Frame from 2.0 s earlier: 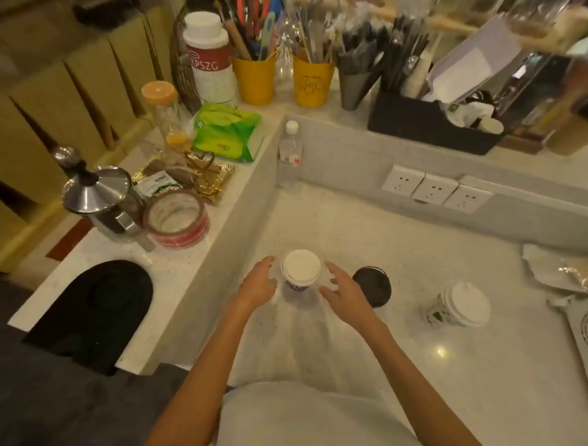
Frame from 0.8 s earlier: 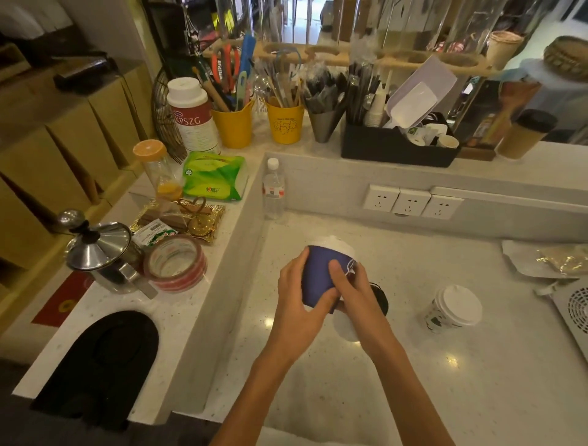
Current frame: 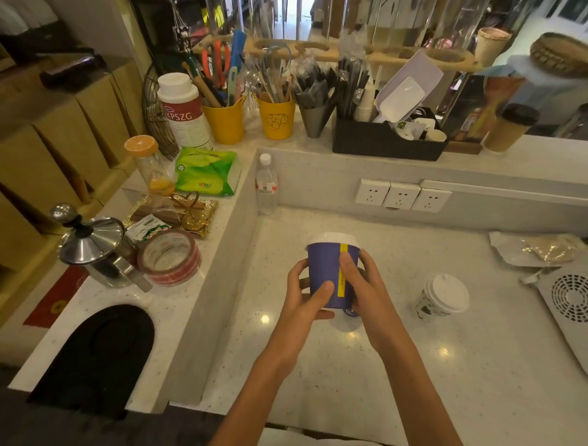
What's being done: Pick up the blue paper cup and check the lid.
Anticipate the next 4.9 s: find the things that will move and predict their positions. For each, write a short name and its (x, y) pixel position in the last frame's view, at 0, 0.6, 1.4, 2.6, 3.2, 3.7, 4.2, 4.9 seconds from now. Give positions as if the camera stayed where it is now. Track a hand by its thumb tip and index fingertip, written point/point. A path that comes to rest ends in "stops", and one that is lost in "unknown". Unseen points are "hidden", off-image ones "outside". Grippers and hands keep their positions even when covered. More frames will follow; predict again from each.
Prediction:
blue paper cup with white lid: (333, 271) (327, 279) (316, 282) (326, 279) (339, 279) (344, 280) (341, 277) (327, 266)
left hand: (335, 282)/(316, 256) (341, 296)/(310, 264) (319, 290)/(298, 265) (331, 310)/(309, 263) (349, 303)/(326, 268) (345, 306)/(319, 259) (357, 290)/(319, 257) (346, 294)/(313, 242)
right hand: (342, 257)/(345, 242) (333, 267)/(328, 260) (331, 276)/(319, 272) (327, 313)/(335, 260) (338, 280)/(345, 249) (331, 318)/(344, 259) (358, 266)/(327, 267) (356, 271)/(348, 247)

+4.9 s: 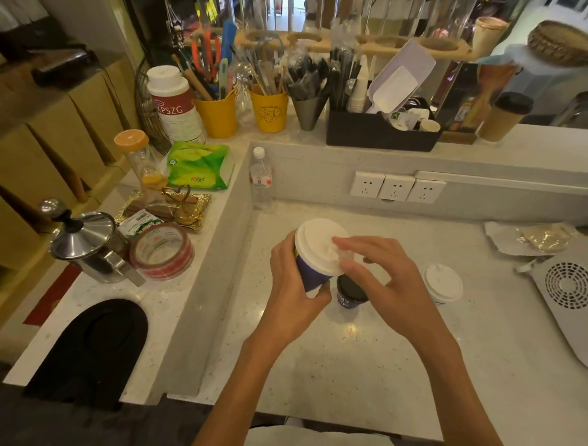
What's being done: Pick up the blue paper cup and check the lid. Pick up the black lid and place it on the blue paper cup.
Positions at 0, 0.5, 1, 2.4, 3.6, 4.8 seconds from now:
blue paper cup with white lid: (318, 256) (318, 229) (311, 193) (326, 215) (302, 228) (303, 279)
blue paper cup with black lid: (351, 292) (351, 292) (351, 292) (351, 292) (351, 292) (380, 299)
left hand: (338, 285)/(304, 233) (336, 261)/(308, 200) (336, 218)/(297, 161) (342, 230)/(317, 190) (324, 246)/(290, 215) (404, 328)/(368, 276)
right hand: (345, 259)/(337, 237) (335, 256)/(350, 268) (332, 224)/(334, 215) (327, 235)/(354, 185) (332, 215)/(328, 208) (384, 297)/(387, 285)

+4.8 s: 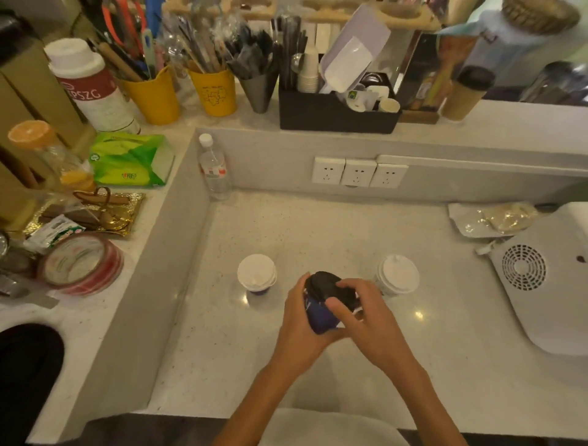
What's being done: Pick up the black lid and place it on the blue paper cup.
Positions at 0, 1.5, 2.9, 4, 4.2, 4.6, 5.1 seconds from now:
blue paper cup with black lid: (326, 302) (436, 246) (456, 239) (493, 253) (486, 253) (466, 255) (460, 251)
left hand: (351, 329)/(317, 275) (460, 274)/(429, 227) (486, 272)/(452, 218) (484, 264)/(490, 215) (478, 266)/(485, 218) (474, 272)/(460, 227) (466, 274)/(456, 225)
right hand: (330, 300)/(335, 285) (501, 297)/(502, 297) (548, 301)/(545, 304) (511, 290)/(520, 275) (522, 284)/(505, 275) (499, 266)/(481, 240) (508, 267)/(488, 263)

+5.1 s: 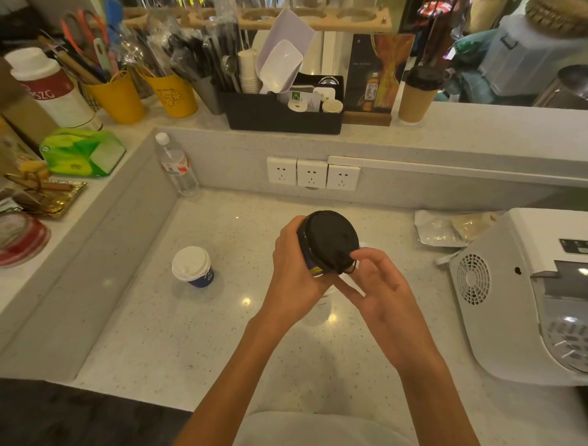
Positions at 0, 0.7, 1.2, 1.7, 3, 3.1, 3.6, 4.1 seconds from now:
blue paper cup with black lid: (325, 245) (333, 245) (325, 258) (312, 253) (292, 278) (276, 277) (238, 272) (210, 258)
left hand: (347, 272)/(321, 217) (348, 265)/(317, 219) (355, 278)/(311, 237) (347, 266)/(301, 240) (278, 274)/(295, 272) (276, 275)/(266, 258) (231, 277)/(223, 256) (180, 251)/(192, 231)
right hand: (354, 261)/(343, 257) (353, 261)/(351, 246) (350, 244)/(339, 231) (340, 227)/(318, 228) (317, 242)/(291, 257) (302, 248)/(299, 247) (254, 252)/(254, 246) (229, 240)/(216, 248)

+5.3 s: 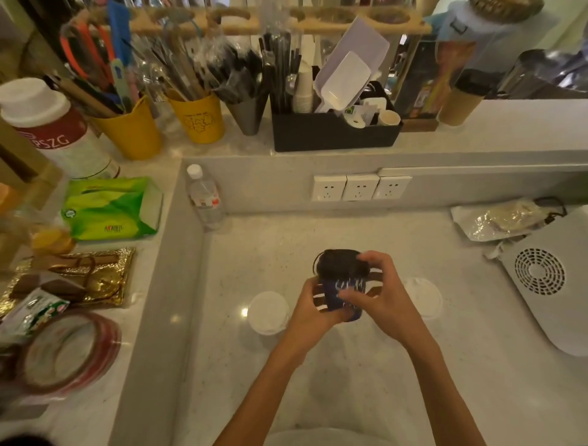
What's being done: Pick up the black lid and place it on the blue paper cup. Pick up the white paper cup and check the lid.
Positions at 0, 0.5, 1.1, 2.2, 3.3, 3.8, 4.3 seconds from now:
blue paper cup with black lid: (342, 283) (340, 311) stops
tall white leaf-patterned paper cup with lid: (422, 300) (422, 300) (422, 300) (531, 280) (557, 281) (541, 276) (563, 252)
left hand: (355, 303)/(332, 274) (344, 326)/(334, 304) (365, 355)/(376, 340) (552, 269)/(506, 254) (585, 299)/(551, 242) (557, 304)/(538, 241) outside/(540, 224)
right hand: (341, 289)/(359, 257) (359, 331)/(356, 312) (441, 311)/(435, 299) (563, 229)/(525, 243) (582, 250)/(582, 248) outside outside

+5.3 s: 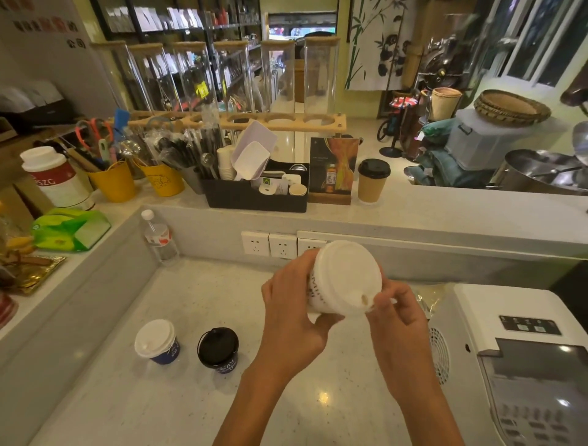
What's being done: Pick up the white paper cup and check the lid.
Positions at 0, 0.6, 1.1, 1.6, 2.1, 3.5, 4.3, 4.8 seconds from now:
tall white leaf-patterned paper cup with lid: (340, 280) (335, 286) (346, 280) (355, 287) (345, 288) (225, 322) (277, 300) (413, 245)
left hand: (352, 312)/(326, 252) (363, 313)/(341, 273) (353, 299)/(328, 255) (355, 305)/(337, 258) (353, 311)/(331, 260) (210, 325)/(243, 298) (287, 319)/(252, 256) (420, 260)/(383, 224)
right hand: (368, 289)/(375, 299) (349, 297)/(353, 297) (358, 297)/(361, 296) (356, 306)/(364, 288) (348, 292)/(356, 258) (226, 296)/(249, 266) (295, 286)/(290, 277) (417, 256)/(414, 223)

